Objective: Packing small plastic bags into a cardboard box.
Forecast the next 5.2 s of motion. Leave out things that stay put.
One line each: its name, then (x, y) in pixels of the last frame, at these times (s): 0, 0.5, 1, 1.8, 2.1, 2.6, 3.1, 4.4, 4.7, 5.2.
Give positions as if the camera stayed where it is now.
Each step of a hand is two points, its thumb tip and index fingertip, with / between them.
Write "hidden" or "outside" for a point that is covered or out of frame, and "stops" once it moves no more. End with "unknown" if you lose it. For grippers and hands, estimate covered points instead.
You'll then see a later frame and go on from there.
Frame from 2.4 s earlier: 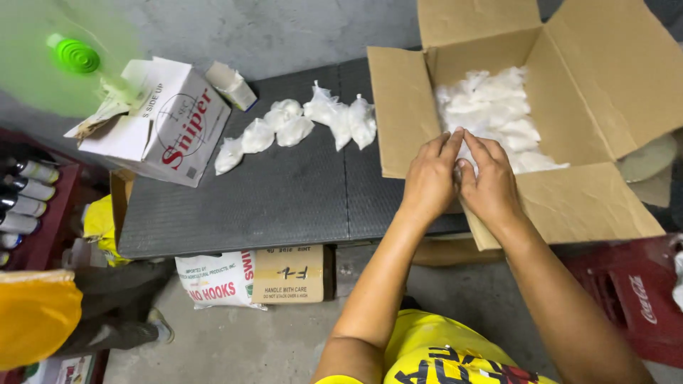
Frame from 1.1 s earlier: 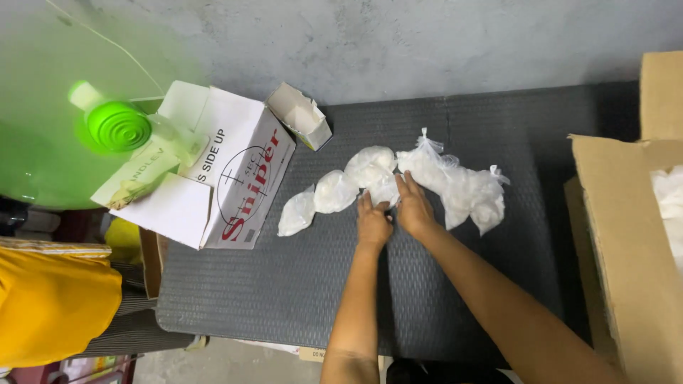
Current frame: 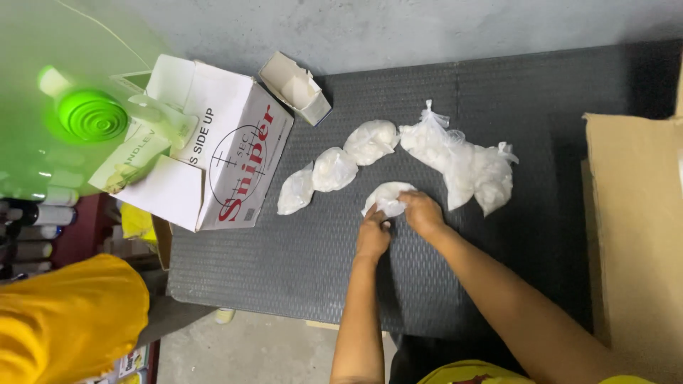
small knotted plastic bag of white powder: (388, 198) (427, 300) outside outside outside outside outside hidden hidden hidden
small knotted plastic bag of white powder: (296, 191) (296, 191) (296, 191) (296, 191) (296, 191) (296, 191) (296, 191) (296, 191) (296, 191) (295, 168)
left hand: (387, 225)/(385, 213) (405, 294)/(408, 284) outside outside outside (663, 187)/(648, 174) (682, 214)/outside (375, 316)/(356, 293) (333, 249)/(306, 229) (314, 196)/(293, 173)
right hand: (410, 207)/(400, 199) (443, 279)/(436, 271) outside outside outside outside outside (383, 318)/(364, 289) (360, 234)/(347, 202) (313, 174)/(300, 165)

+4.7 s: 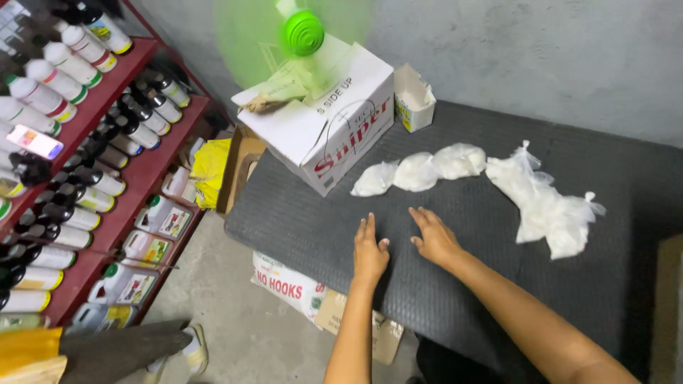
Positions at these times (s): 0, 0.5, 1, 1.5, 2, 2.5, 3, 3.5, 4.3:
small knotted plastic bag of white powder: (374, 180) (367, 171) (376, 202) (413, 285) (489, 351) outside outside outside hidden
left hand: (385, 243)/(369, 215) (374, 199)/(363, 173) (371, 220)/(372, 216) (402, 275)/(403, 272) (476, 342)/(480, 340) outside outside outside outside
right hand: (413, 239)/(413, 207) (380, 181)/(371, 170) (394, 220)/(386, 218) (425, 274)/(421, 268) (511, 359)/(512, 349) outside outside outside outside

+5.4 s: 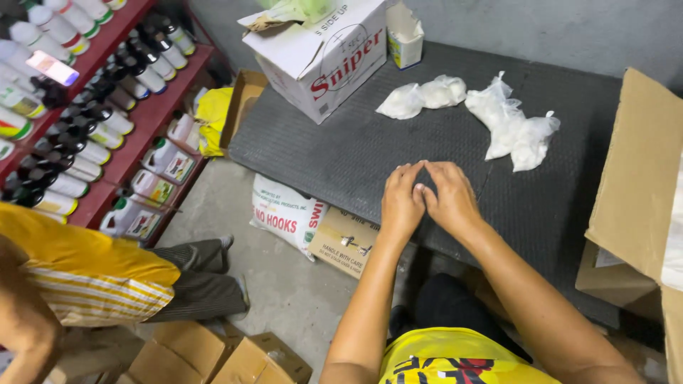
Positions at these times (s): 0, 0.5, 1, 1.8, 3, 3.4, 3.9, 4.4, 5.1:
small knotted plastic bag of white powder: (402, 102) (402, 102) (408, 110) (430, 156) outside outside outside hidden hidden
left hand: (419, 187)/(420, 161) (415, 129)/(415, 108) (411, 122)/(404, 93) (418, 145)/(420, 138) outside outside outside outside (521, 173)/(524, 158)
right hand: (426, 188)/(428, 163) (416, 129)/(421, 109) (417, 114)/(418, 79) (444, 148)/(441, 139) outside outside outside outside (527, 181)/(533, 157)

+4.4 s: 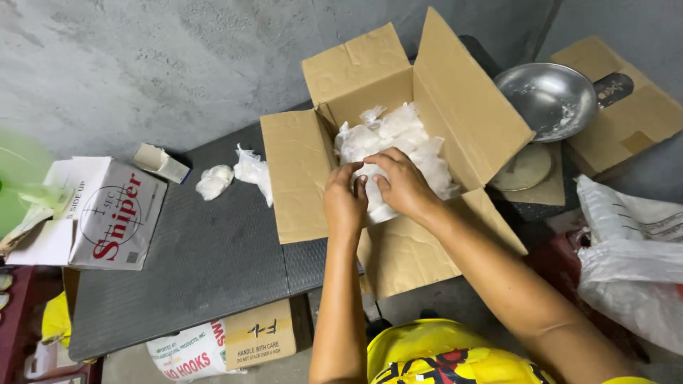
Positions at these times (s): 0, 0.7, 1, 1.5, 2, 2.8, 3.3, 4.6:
small knotted plastic bag of white powder: (215, 181) (215, 181) (215, 181) (215, 181) (202, 194) (208, 205) (207, 256) (341, 208)
left hand: (363, 176)/(361, 165) (184, 260)/(178, 249) (166, 281)/(162, 271) (185, 226)/(181, 219) (215, 216)/(208, 206) (205, 220)/(205, 215) (193, 270)/(199, 267) (315, 219)/(322, 215)
right hand: (377, 178)/(368, 160) (196, 260)/(184, 244) (179, 279)/(171, 266) (191, 225)/(186, 216) (223, 196)/(210, 178) (223, 199)/(221, 196) (225, 246)/(222, 242) (366, 191)/(360, 184)

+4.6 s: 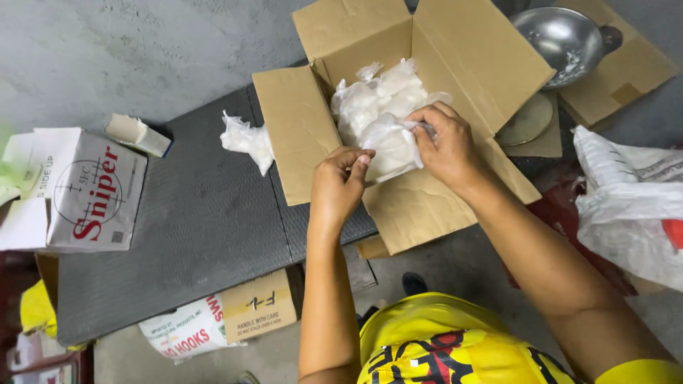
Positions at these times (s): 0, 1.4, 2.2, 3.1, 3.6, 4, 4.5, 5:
small knotted plastic bag of white powder: (264, 151) (264, 151) (264, 151) (264, 151) (264, 151) (238, 154) (249, 163) (228, 205)
left hand: (366, 158)/(371, 154) (376, 156)/(374, 141) (191, 239)/(184, 224) (246, 191)/(239, 174) (262, 185)/(264, 179) (244, 219)/(250, 214) (245, 207)/(242, 195) (245, 223)/(231, 207)
right hand: (417, 127)/(412, 118) (386, 148)/(382, 138) (205, 244)/(186, 224) (247, 193)/(244, 173) (266, 202)/(264, 176) (255, 206)/(250, 185) (260, 202)/(261, 187) (242, 208)/(230, 192)

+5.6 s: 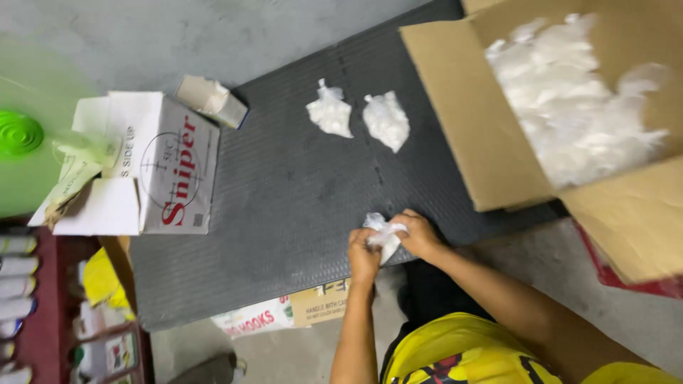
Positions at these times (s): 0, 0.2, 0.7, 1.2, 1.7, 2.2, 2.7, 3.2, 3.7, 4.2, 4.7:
small knotted plastic bag of white powder: (384, 237) (397, 242) (526, 229) (638, 86) (618, 93) hidden hidden hidden hidden hidden hidden
small knotted plastic bag of white powder: (330, 112) (330, 112) (330, 112) (330, 112) (330, 112) (330, 112) (330, 112) (330, 112) (330, 112) (327, 125) (336, 133)
left hand: (376, 246)/(377, 234) (386, 254)/(386, 241) (507, 251)/(531, 236) (630, 94)/(653, 73) (610, 91)/(623, 76) (672, 94)/(669, 70) (571, 185)/(567, 158) (411, 283)/(400, 265) (335, 190)/(326, 174) (319, 137)/(314, 120) (325, 136)/(319, 112)
right hand: (398, 229)/(393, 222) (416, 241)/(412, 233) (570, 240)/(576, 227) outside (659, 74)/(655, 64) outside (592, 181)/(589, 157) (421, 276)/(406, 264) (342, 183)/(330, 171) (325, 136)/(323, 120) (332, 154)/(327, 143)

